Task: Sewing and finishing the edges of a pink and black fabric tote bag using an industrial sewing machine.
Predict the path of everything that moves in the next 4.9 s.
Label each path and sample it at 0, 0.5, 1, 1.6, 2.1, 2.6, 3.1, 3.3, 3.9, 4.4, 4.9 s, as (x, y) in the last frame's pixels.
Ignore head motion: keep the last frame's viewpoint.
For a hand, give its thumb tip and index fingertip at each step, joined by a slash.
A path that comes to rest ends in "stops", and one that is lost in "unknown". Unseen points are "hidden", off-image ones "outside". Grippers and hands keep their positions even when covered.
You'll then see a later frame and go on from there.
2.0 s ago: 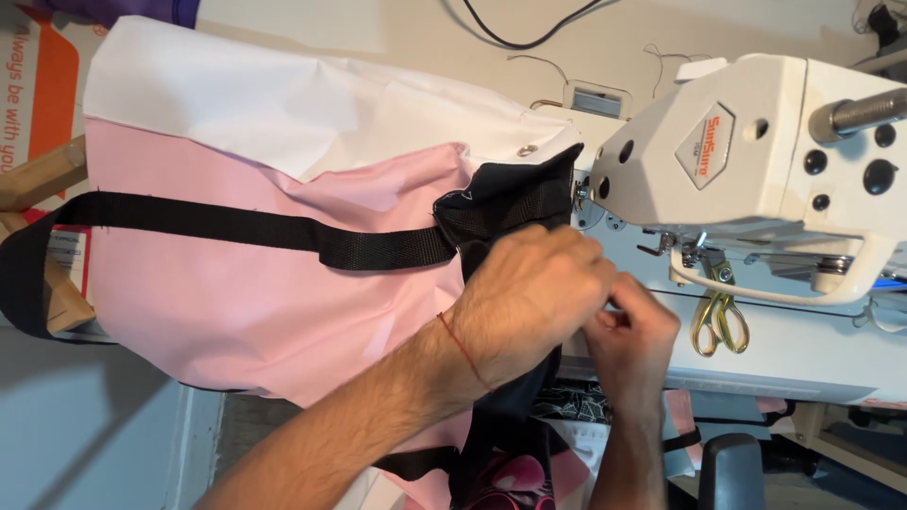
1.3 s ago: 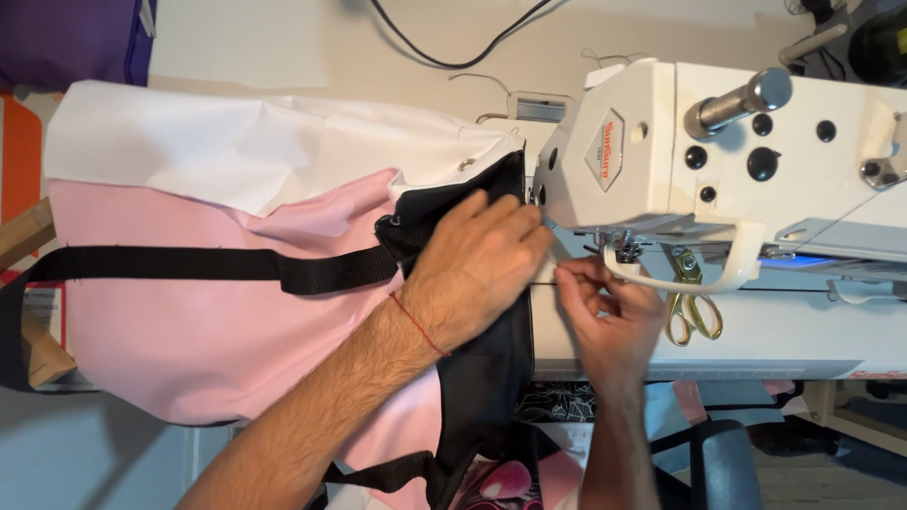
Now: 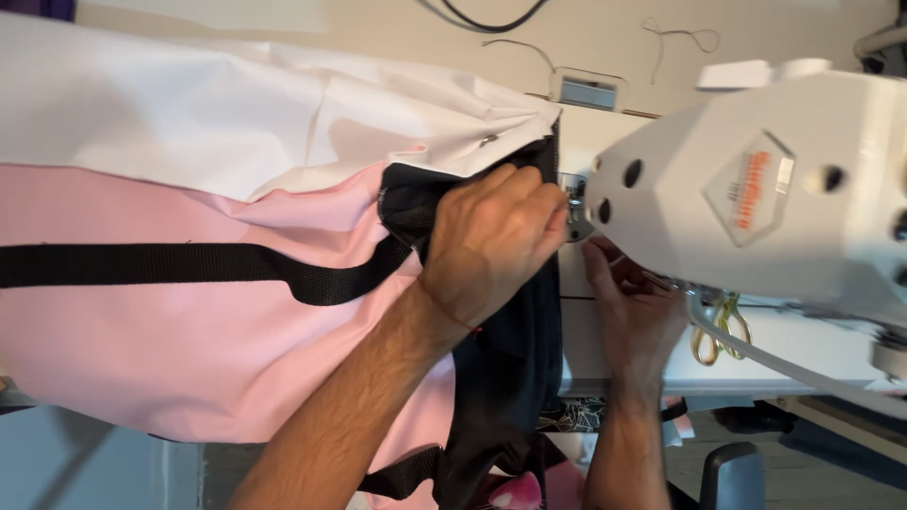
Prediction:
black sewing thread: (578, 237) (568, 217) (575, 224) (580, 236) (581, 239) (580, 239) (576, 230) (575, 225) (572, 228) hidden hidden
left hand: (561, 216)/(550, 213) (559, 239)/(540, 241) (562, 256)/(555, 245) (567, 255)/(549, 247) (565, 255)/(545, 246) (566, 253)/(543, 248) (543, 234)/(533, 234) (540, 228)/(533, 226) (532, 214)/(520, 217) stops
right hand: (587, 254)/(602, 238) (588, 320)/(601, 316) unknown

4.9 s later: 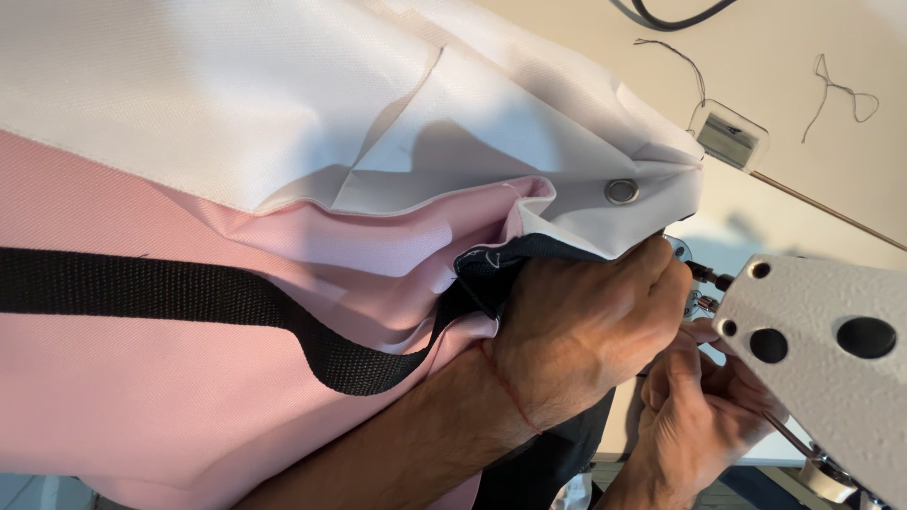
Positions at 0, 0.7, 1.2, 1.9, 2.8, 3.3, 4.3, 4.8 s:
left hand: (654, 297)/(638, 302) (655, 294)/(639, 300) (658, 299)/(640, 305) (656, 296)/(643, 298) (651, 294)/(637, 302) (657, 297)/(642, 306) (700, 335)/(741, 286) (704, 307)/(696, 268)
right hand: (672, 336)/(694, 325) (676, 337)/(704, 327) (678, 344)/(718, 332) (679, 338)/(713, 329) (683, 300)/(692, 287) (684, 297)/(700, 285) (682, 322)/(711, 304) (677, 335)/(697, 316)

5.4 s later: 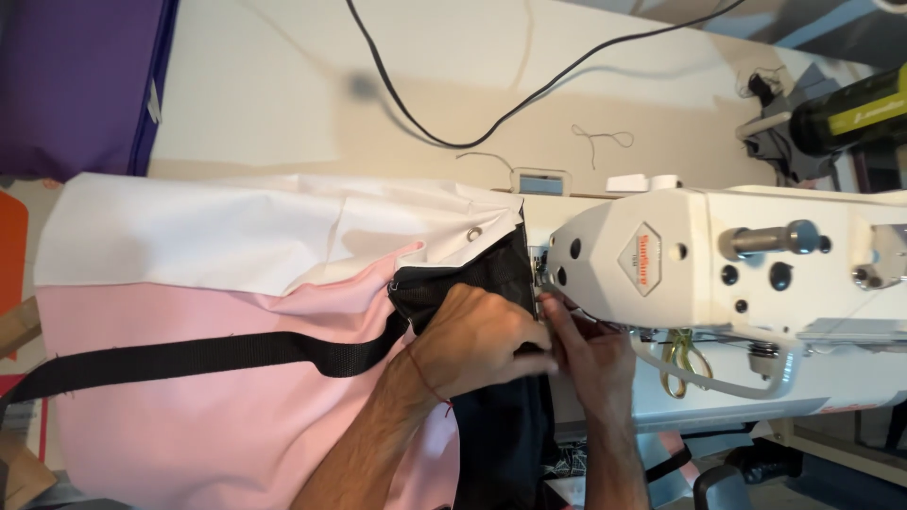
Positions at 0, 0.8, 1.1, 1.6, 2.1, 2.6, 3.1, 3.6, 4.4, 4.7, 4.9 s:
black sewing thread: (547, 333) (586, 357) (600, 368) (610, 379) (621, 375) (602, 361) (544, 315) (537, 311) (547, 305) (544, 297) hidden
left hand: (551, 366)/(535, 351) (576, 356)/(572, 345) (595, 401)/(593, 368) (614, 400)/(626, 369) (608, 381)/(600, 370) (600, 371)/(595, 361) (531, 302)/(528, 295) (505, 291)/(509, 280) stops
right hand: (555, 306)/(551, 292) (599, 366)/(613, 352) (613, 380)/(627, 368) (605, 390)/(623, 377) (619, 385)/(636, 374) (597, 370)/(611, 360) (572, 353)/(583, 341) (566, 354)/(575, 347) (568, 348)/(579, 338) (571, 329)/(584, 319) (571, 309)/(573, 292)

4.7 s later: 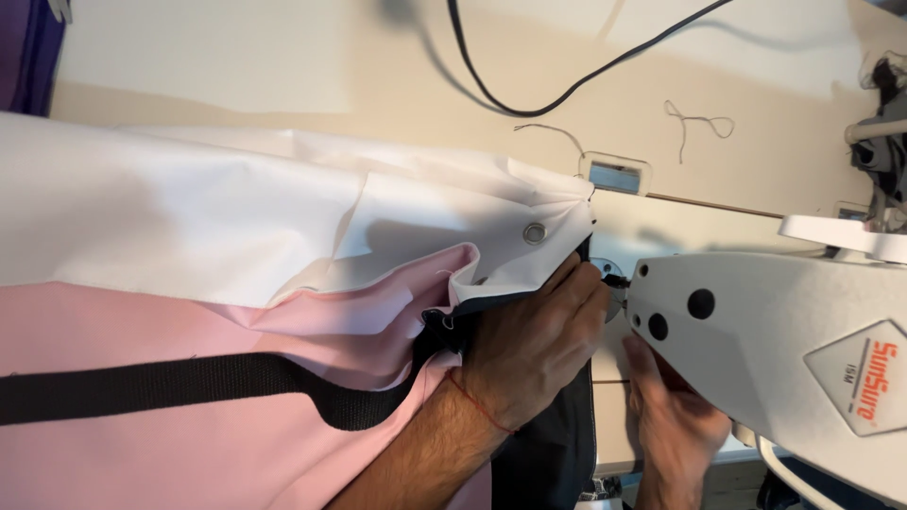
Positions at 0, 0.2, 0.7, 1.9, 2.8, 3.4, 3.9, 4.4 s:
pink, white and black tote bag: (305, 343) (305, 343) (305, 343) (305, 343) (305, 343) (342, 339) stops
black sewing thread: (618, 315) hidden hidden (620, 332) (627, 348) hidden hidden hidden
left hand: (589, 322)/(585, 312) (585, 316)/(582, 308) (583, 319)/(586, 307) (622, 349)/(634, 332) (633, 374)/(634, 365) (655, 330)/(641, 311) (630, 338)/(622, 292) (635, 378)/(623, 315)
right hand: (639, 346)/(655, 335) (643, 324)/(647, 302) (610, 315)/(612, 294) (605, 358)/(607, 343) (627, 328)/(634, 300) (617, 316)/(610, 293) (620, 307)/(627, 280) (626, 322)/(640, 293)

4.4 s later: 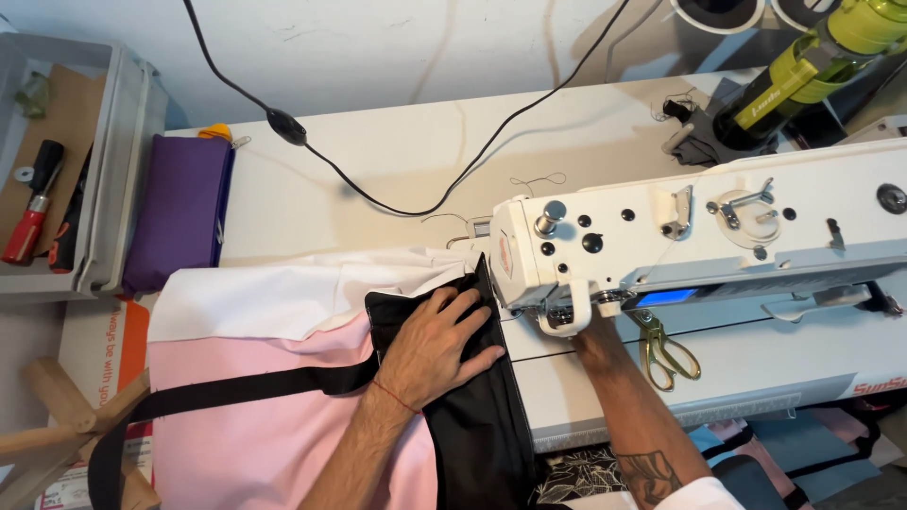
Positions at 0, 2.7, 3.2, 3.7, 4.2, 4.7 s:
pink, white and black tote bag: (333, 382) hidden hidden hidden (349, 412) (347, 409)

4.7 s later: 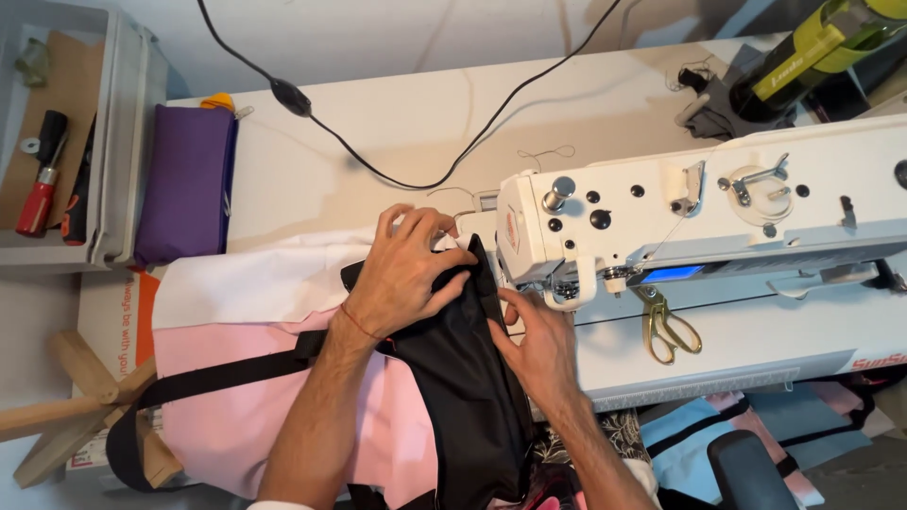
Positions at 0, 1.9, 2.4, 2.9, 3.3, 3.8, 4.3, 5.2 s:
pink, white and black tote bag: (347, 368) hidden hidden (457, 370) (339, 390) (337, 396) (291, 381) (290, 409)
right hand: (492, 326)/(499, 294) (499, 316)/(504, 333) (523, 325)/(517, 324) (534, 323)/(542, 311) (537, 324)/(549, 280) (594, 253)/(555, 244) (504, 326)/(522, 232) (551, 362)/(547, 356)

